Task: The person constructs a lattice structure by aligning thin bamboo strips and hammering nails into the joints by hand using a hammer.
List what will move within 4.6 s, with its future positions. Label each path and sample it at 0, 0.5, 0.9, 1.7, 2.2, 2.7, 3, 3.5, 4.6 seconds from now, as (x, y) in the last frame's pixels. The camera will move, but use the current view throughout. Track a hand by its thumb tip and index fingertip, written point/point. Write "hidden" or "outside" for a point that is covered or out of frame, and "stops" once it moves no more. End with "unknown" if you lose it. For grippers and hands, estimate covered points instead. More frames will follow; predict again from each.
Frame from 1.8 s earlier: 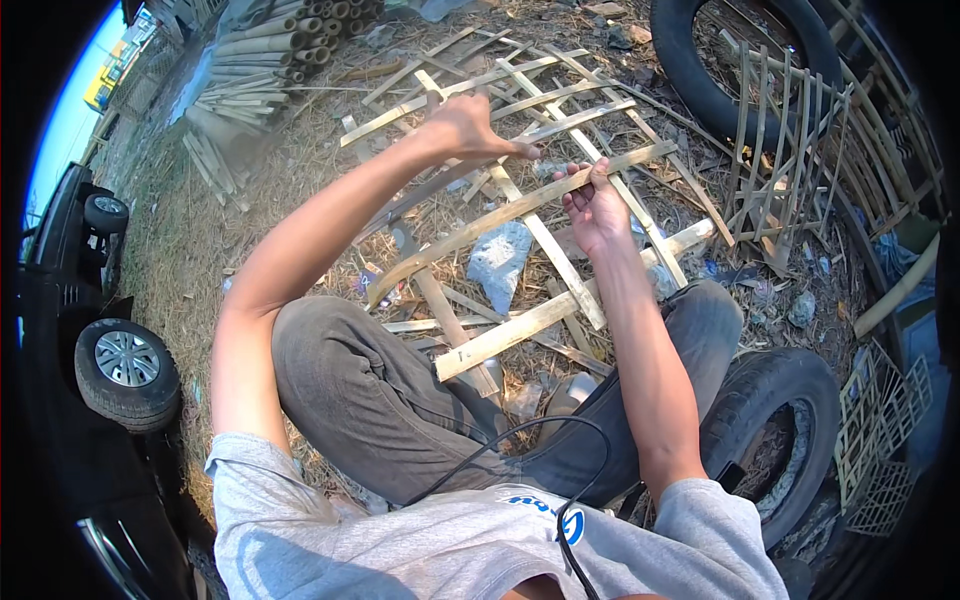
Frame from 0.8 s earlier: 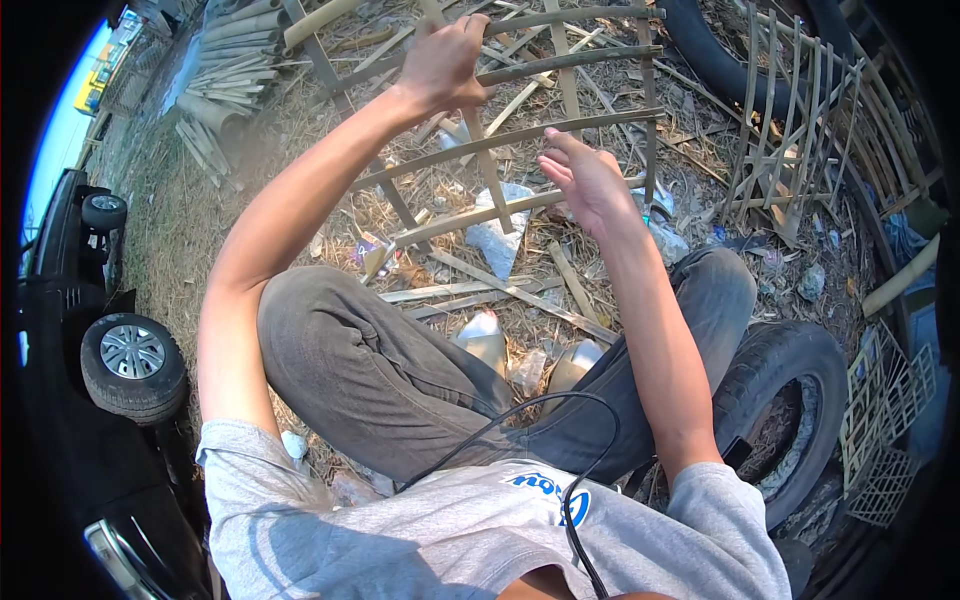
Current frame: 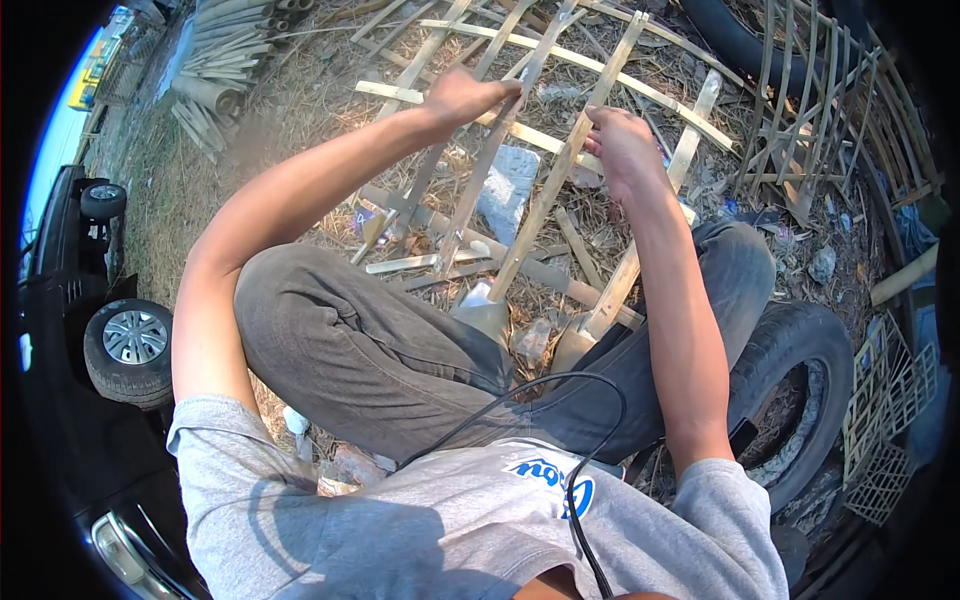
bamboo strip lattice panel: (522, 150) (535, 135) (525, 136) (505, 179) (503, 167) (497, 177) (488, 174) (500, 172) (497, 191)
left hand: (527, 88)/(489, 98) (535, 113)/(486, 100) (513, 128)/(471, 128) (495, 172)/(452, 168) (489, 175)/(454, 164) (479, 183)/(452, 157) (459, 190)/(436, 186) (474, 201)/(467, 166) (447, 229)/(442, 189)
right hand: (591, 107)/(583, 111) (598, 96)/(600, 92) (564, 108)/(573, 114) (488, 227)/(502, 216) (505, 231)/(520, 216) (502, 231)/(523, 214) (504, 230)/(519, 215) (502, 214)/(527, 194) (531, 222)/(548, 197)

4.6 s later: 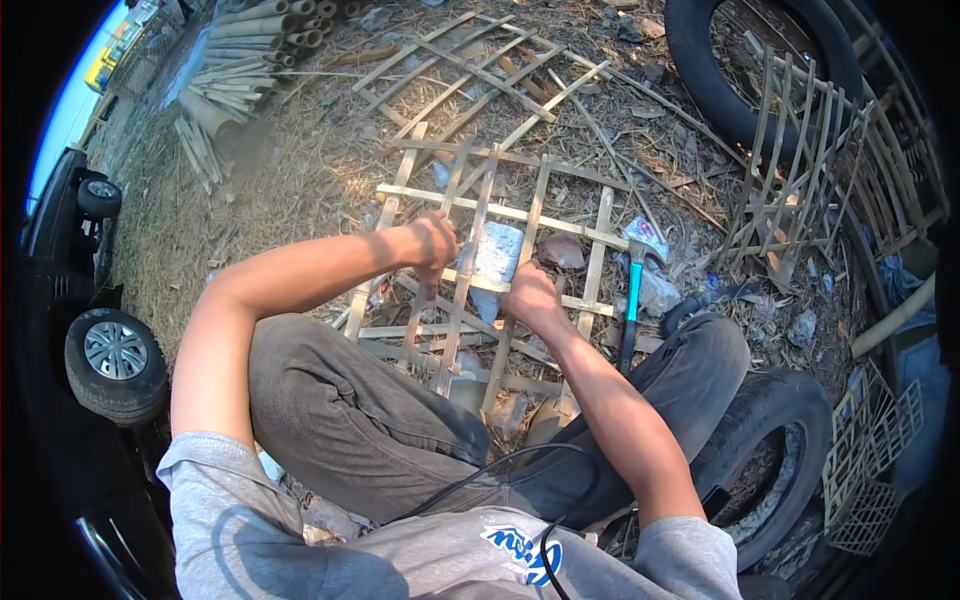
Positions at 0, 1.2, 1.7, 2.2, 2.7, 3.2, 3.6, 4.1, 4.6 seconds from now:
right hand: (512, 299)/(530, 274) (518, 296)/(532, 274) (521, 303)/(537, 280) (516, 301)/(531, 276) (518, 290)/(539, 281) (521, 291)/(549, 277) (523, 295)/(546, 283) stops

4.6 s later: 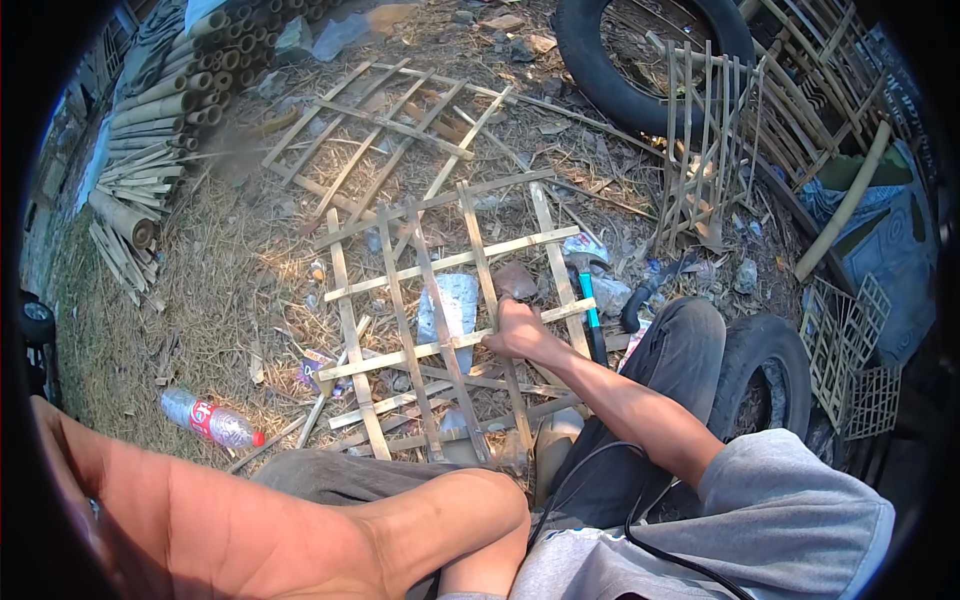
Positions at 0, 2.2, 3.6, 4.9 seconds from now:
bamboo strip lattice panel: (447, 315) (438, 305) (479, 312) (434, 306)
right hand: (493, 340)/(508, 322) (496, 337)/(511, 316) (477, 363)/(503, 330) (474, 331)/(500, 292)

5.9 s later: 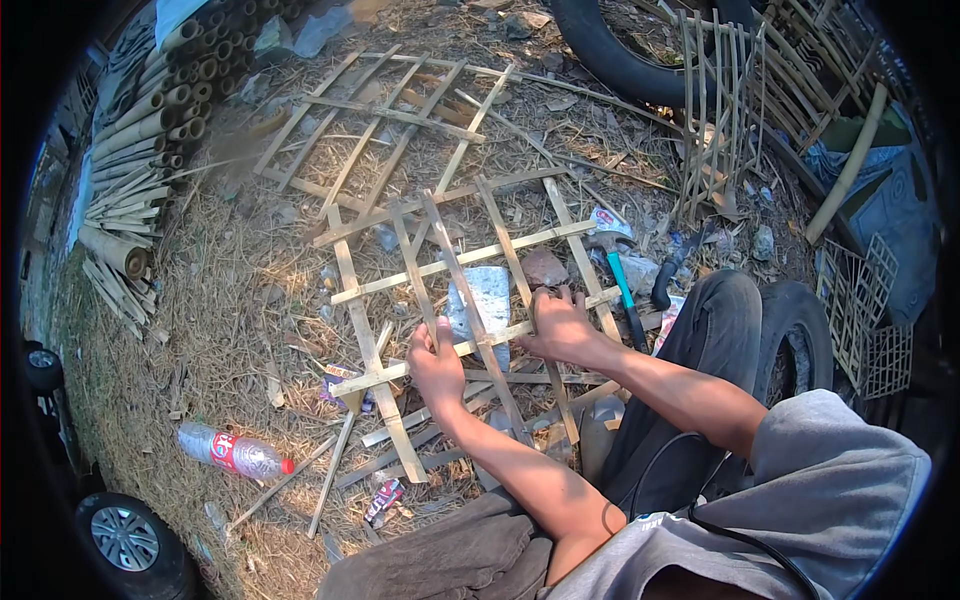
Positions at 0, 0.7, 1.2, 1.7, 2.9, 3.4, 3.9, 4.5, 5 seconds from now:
right hand: (521, 345)/(546, 309) (524, 343)/(547, 308) (527, 343)/(547, 311) (530, 342)/(551, 306) (532, 343)/(552, 315) (522, 352)/(526, 299) stops

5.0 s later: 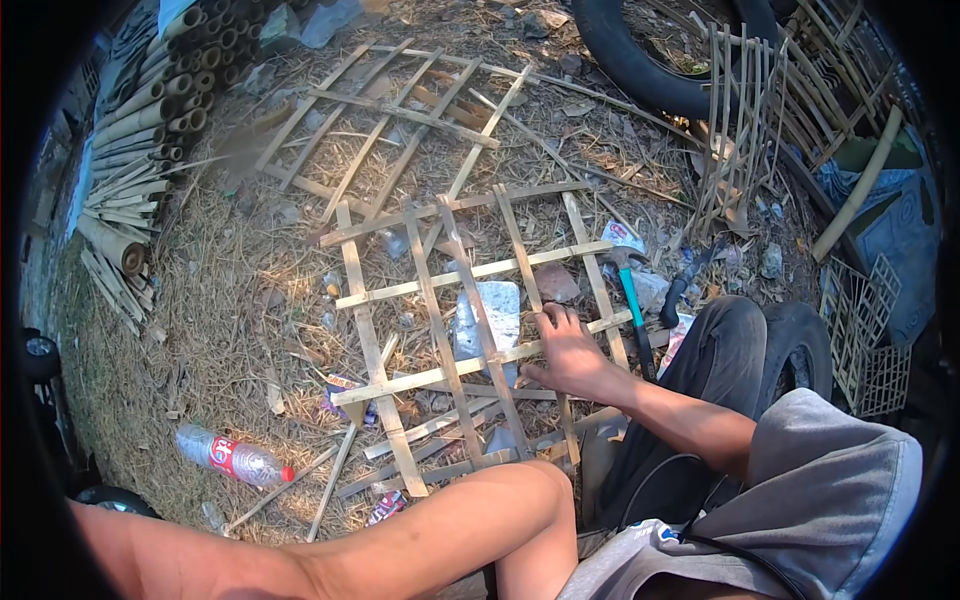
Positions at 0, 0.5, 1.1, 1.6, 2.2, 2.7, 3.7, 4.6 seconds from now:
bamboo strip lattice panel: (480, 327) (482, 322) (461, 328) (480, 325) (472, 305) (489, 272) (495, 258) (507, 302)
right hand: (528, 371)/(540, 316) (533, 365)/(545, 316) (512, 372)/(523, 322) (526, 368)/(541, 318) (530, 306)/(546, 287) (544, 279)/(561, 264) (535, 275)/(560, 259) (512, 341)/(543, 288)

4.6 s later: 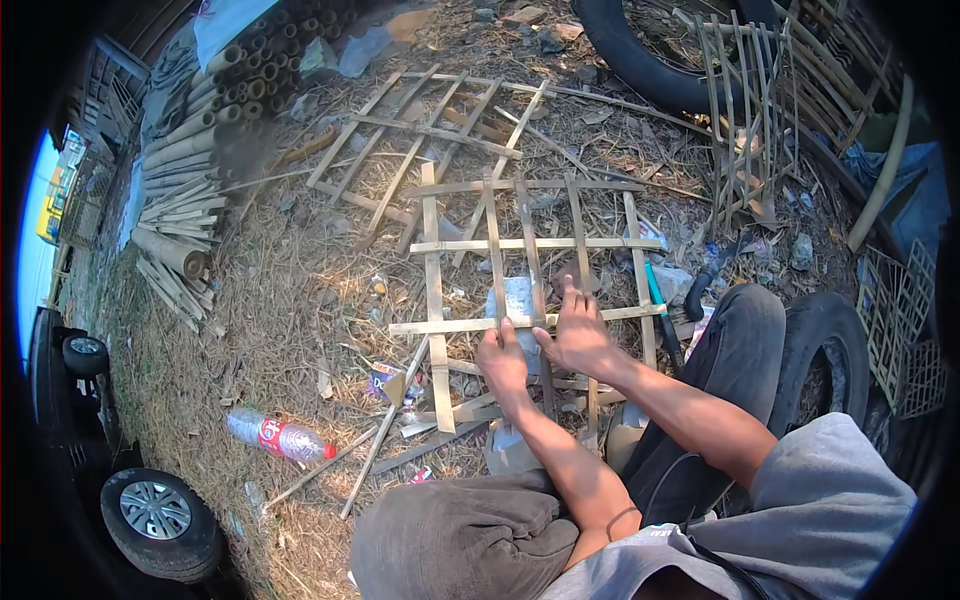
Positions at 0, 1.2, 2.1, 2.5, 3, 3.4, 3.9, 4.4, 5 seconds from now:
bamboo strip lattice panel: (534, 297) (500, 298) (497, 295) (496, 295) (500, 297) (502, 297) (511, 303) (511, 303) (504, 296)
left hand: (505, 318)/(506, 336) (505, 318)/(474, 344) (482, 327)/(476, 344) (479, 327)/(474, 346) (474, 323)/(477, 346) (472, 326)/(482, 344) (481, 328)/(480, 346) (480, 329)/(482, 349) (472, 326)/(477, 346)
right hand: (537, 331)/(566, 284) (518, 362)/(550, 301) (526, 352)/(548, 306) (535, 344)/(553, 300) (535, 341)/(550, 298) (544, 316)/(578, 280) (551, 322)/(576, 301) (554, 322)/(577, 307) (554, 328)/(575, 310)

